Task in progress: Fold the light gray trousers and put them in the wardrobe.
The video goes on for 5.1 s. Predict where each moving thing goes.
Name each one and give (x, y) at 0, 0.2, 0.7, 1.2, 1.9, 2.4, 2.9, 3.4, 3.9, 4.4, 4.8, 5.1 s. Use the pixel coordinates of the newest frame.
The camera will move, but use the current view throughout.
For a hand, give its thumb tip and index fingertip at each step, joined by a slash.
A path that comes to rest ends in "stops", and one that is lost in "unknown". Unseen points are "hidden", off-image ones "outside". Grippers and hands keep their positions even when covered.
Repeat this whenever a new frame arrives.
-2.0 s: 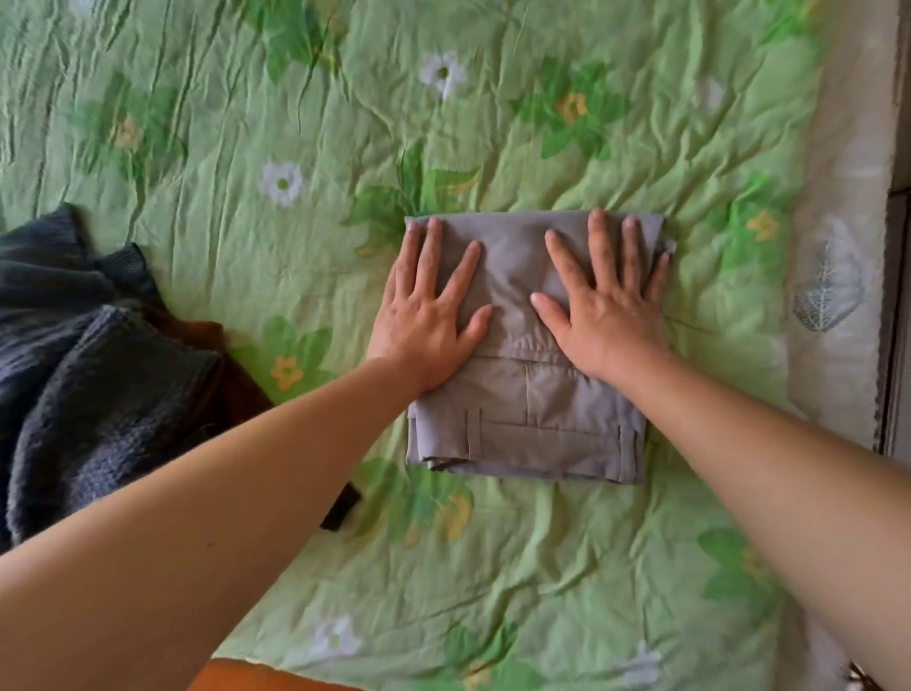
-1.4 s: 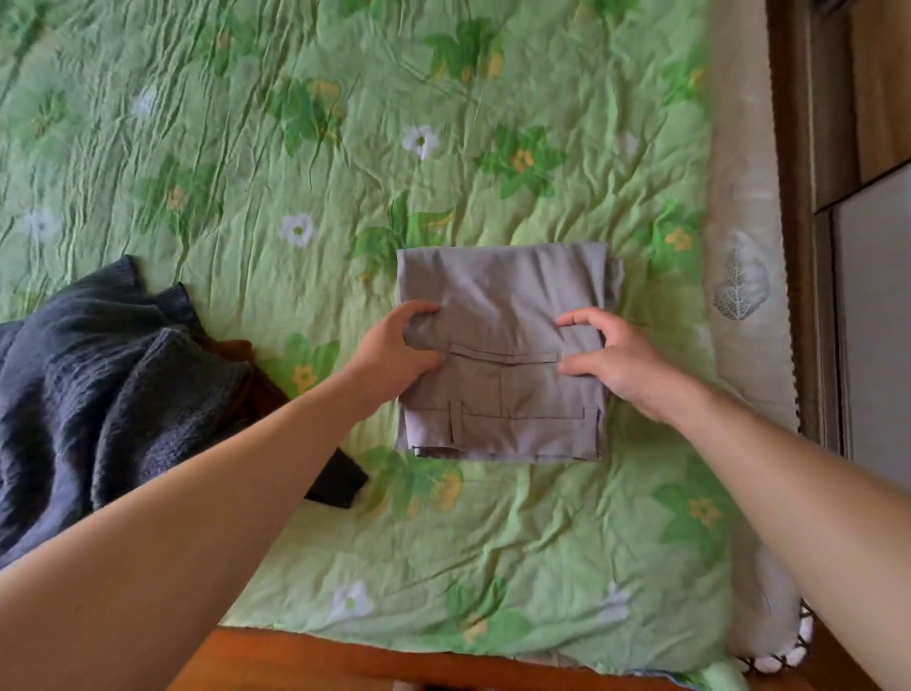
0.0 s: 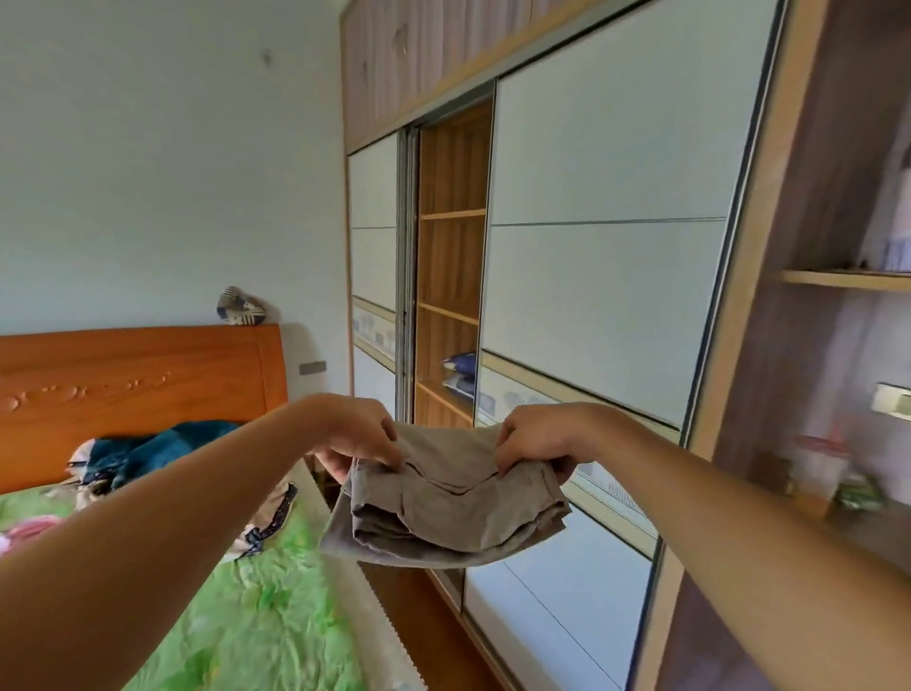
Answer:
light gray trousers: (448, 492) (495, 482) (583, 463) (557, 469) (436, 400) (414, 359) (388, 318) (431, 298) (456, 288) (465, 286) (464, 289) (472, 289)
left hand: (406, 461)/(401, 451) (455, 457)/(450, 444) (549, 446)/(532, 427) (534, 457)/(507, 442) (418, 390)/(406, 385) (396, 347)/(391, 350) (374, 307)/(368, 303) (418, 289)/(419, 290) (454, 285)/(458, 281) (471, 283)/(475, 282) (456, 304)/(468, 300) (464, 305)/(477, 296)
right hand: (498, 470)/(502, 465) (548, 458)/(552, 454) (621, 442)/(619, 436) (594, 443)/(587, 439) (457, 382)/(459, 380) (433, 342)/(434, 342) (404, 306)/(408, 306) (446, 291)/(449, 291) (474, 283)/(484, 279) (485, 288)/(491, 288) (468, 307)/(483, 301) (475, 303)/(487, 298)

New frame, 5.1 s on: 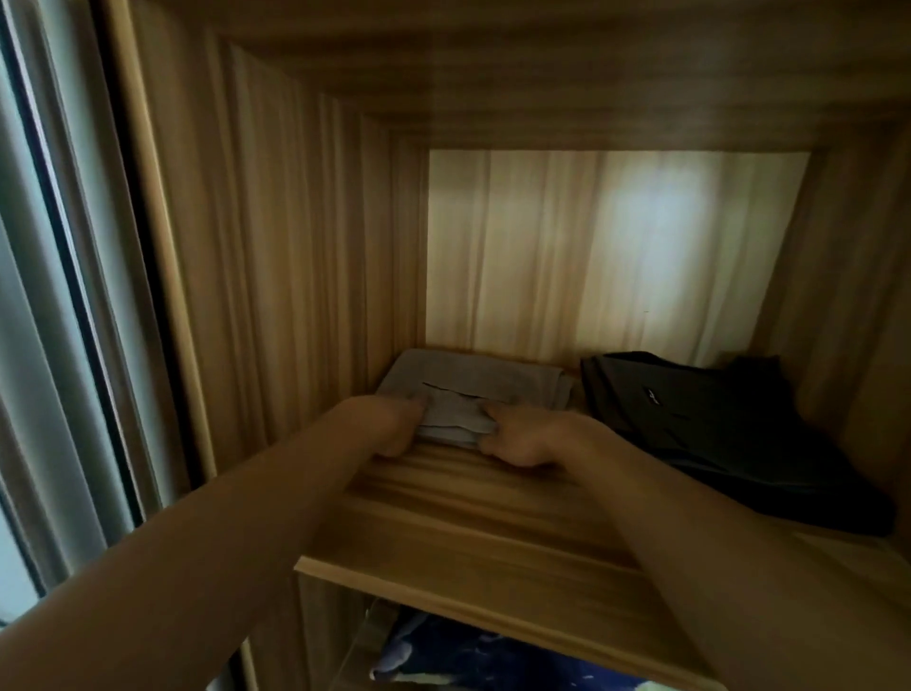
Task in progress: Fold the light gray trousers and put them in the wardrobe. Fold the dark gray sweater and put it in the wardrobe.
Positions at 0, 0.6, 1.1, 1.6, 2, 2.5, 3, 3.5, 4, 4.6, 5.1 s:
light gray trousers: (467, 398) (473, 371) (493, 384) (433, 408) (433, 408) hidden hidden hidden hidden hidden hidden
left hand: (397, 439)/(421, 387) (416, 406)/(431, 367) (482, 431)/(487, 416) (663, 506)/(654, 471) outside unknown
right hand: (474, 438)/(481, 400) (474, 411)/(488, 378) (573, 413)/(574, 405) (834, 566)/(848, 566) unknown

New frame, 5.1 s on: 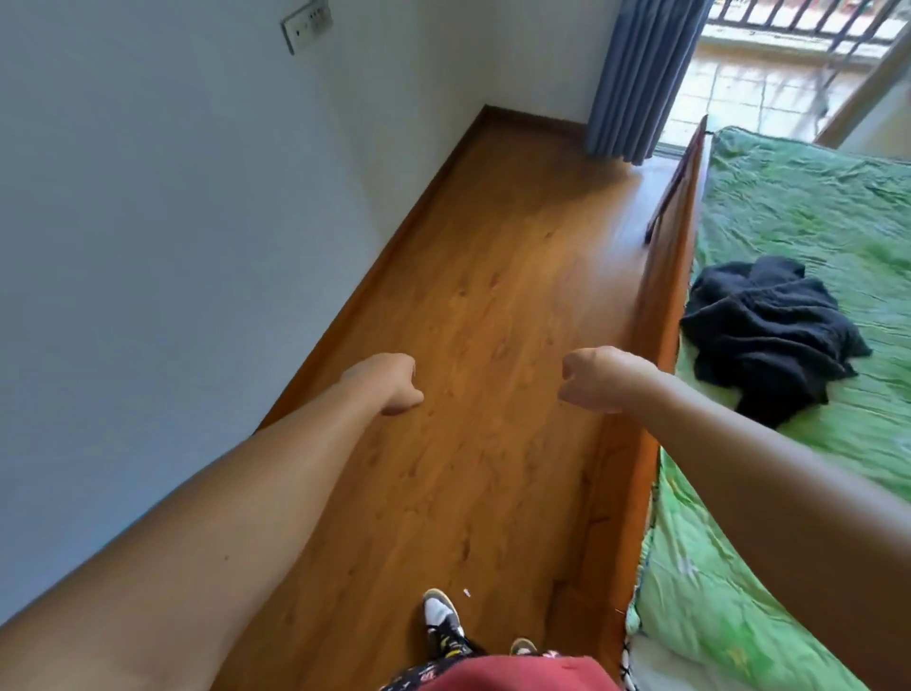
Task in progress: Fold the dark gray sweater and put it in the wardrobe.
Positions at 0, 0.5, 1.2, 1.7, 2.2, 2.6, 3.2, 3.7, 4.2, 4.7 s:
dark gray knit sweater: (769, 331) (769, 331) (769, 331) (769, 331) (783, 318) (863, 270) outside outside outside outside
left hand: (417, 390)/(411, 376) (588, 294)/(588, 281) (764, 238)/(766, 240) (755, 253)/(755, 264) (723, 278)/(736, 289) (849, 248)/(861, 256) outside outside outside outside
right hand: (559, 387)/(565, 379) (717, 339)/(727, 341) (858, 329)/(852, 338) (761, 281)/(762, 288) (765, 306)/(768, 306) outside outside outside outside outside

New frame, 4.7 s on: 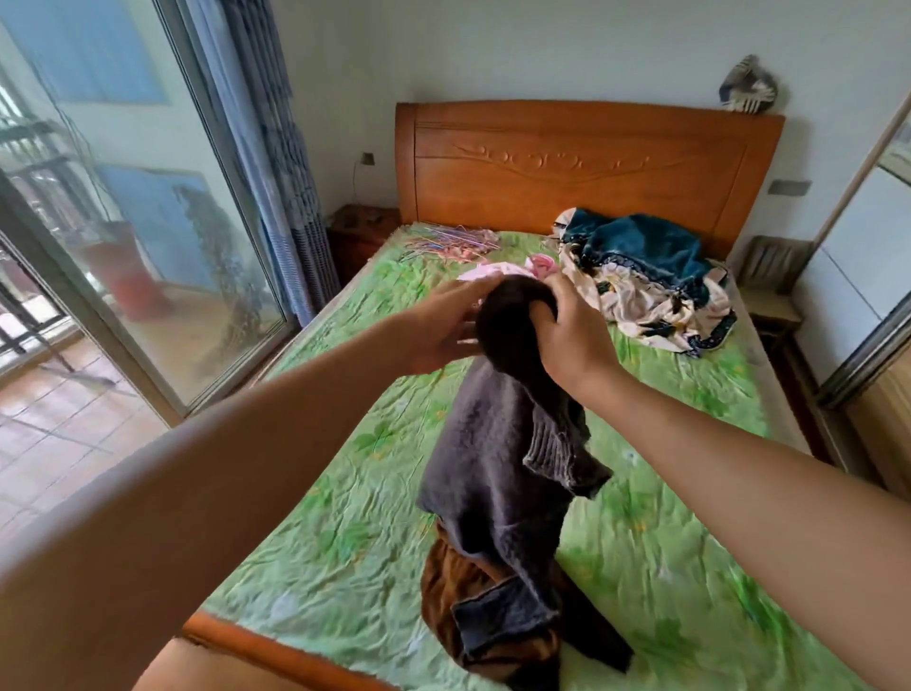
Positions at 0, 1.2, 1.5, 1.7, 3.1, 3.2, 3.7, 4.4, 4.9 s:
dark gray knit sweater: (505, 435) (393, 386) (389, 358) (363, 347) (329, 329) (334, 332) (382, 196) (369, 371) (372, 445)
left hand: (503, 283)/(506, 302) (335, 367)/(333, 348) (358, 364)/(336, 331) (334, 322)/(312, 296) (261, 225)/(253, 229) (280, 230)/(271, 229) (299, 68)/(288, 69) (304, 401)/(310, 399) (282, 528)/(297, 532)
right hand: (538, 295)/(533, 291) (405, 253)/(383, 247) (349, 216)/(329, 214) (322, 210)/(304, 213) (392, 236)/(409, 232) (408, 239)/(418, 235) (427, 58)/(445, 51) (406, 408)/(399, 406) (391, 553)/(383, 557)

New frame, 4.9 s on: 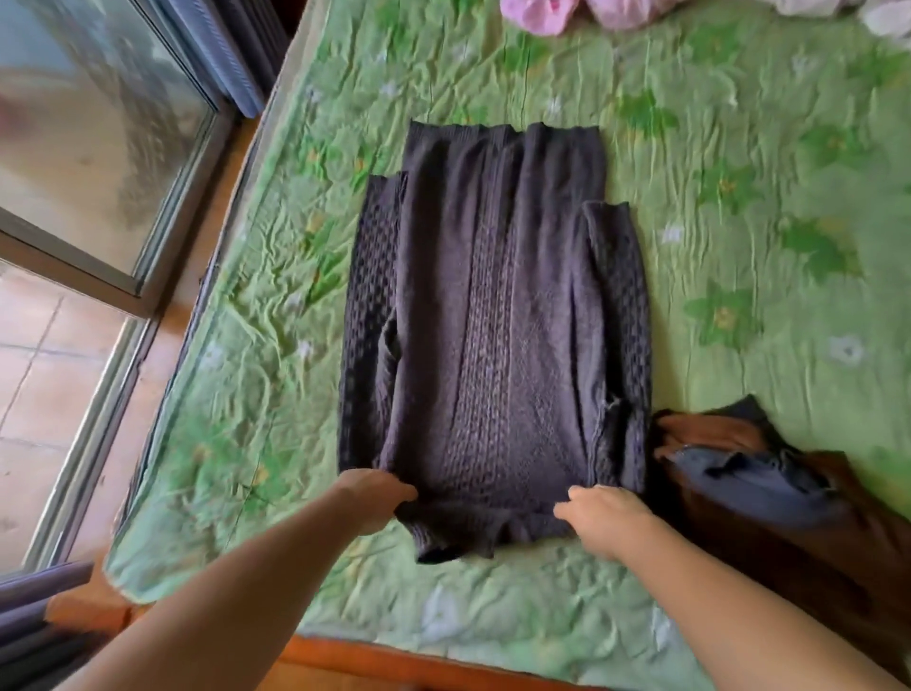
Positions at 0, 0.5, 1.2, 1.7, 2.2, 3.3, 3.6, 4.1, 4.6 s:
left hand: (392, 502)/(412, 494) (520, 447)/(530, 445) (595, 416)/(587, 417) (543, 447)/(538, 420) (570, 473)/(569, 470) (463, 316)/(463, 283) (527, 233)/(521, 187) (555, 461)/(542, 433) (528, 469)/(518, 441)
right hand: (594, 519)/(570, 516) (619, 373)/(625, 371) (518, 318)/(513, 299) (555, 409)/(575, 408) (602, 435)/(608, 400) (509, 347)/(517, 348) (560, 323)/(564, 340) (590, 396)/(607, 372) (556, 437)/(557, 384)

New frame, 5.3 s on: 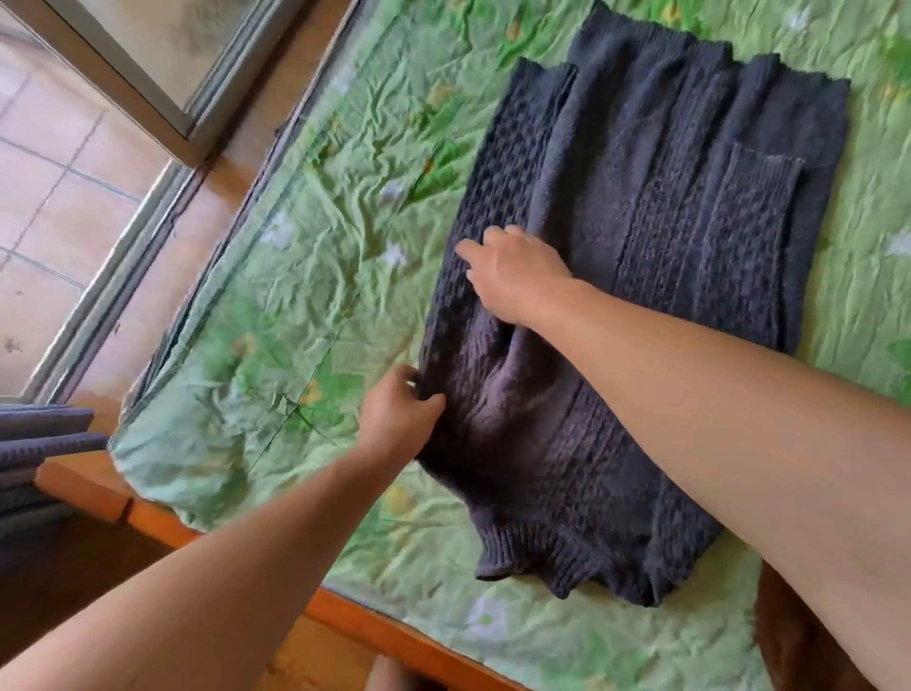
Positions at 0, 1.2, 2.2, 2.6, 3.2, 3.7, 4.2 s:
dark gray knit sweater: (619, 306) (657, 320) (640, 312) (639, 303) (648, 293) (639, 298) (638, 315)
left hand: (437, 399)/(424, 383) (560, 351)/(575, 302) (566, 203)/(590, 194) (578, 141)/(582, 124) (493, 317)/(483, 308) (484, 415)/(450, 365) (476, 447)/(457, 437)
right hand: (478, 267)/(467, 250) (655, 279)/(634, 303) (628, 198)/(606, 185) (643, 172)/(651, 187) (518, 469)/(509, 462) (453, 536)/(486, 490) (656, 544)/(660, 557)

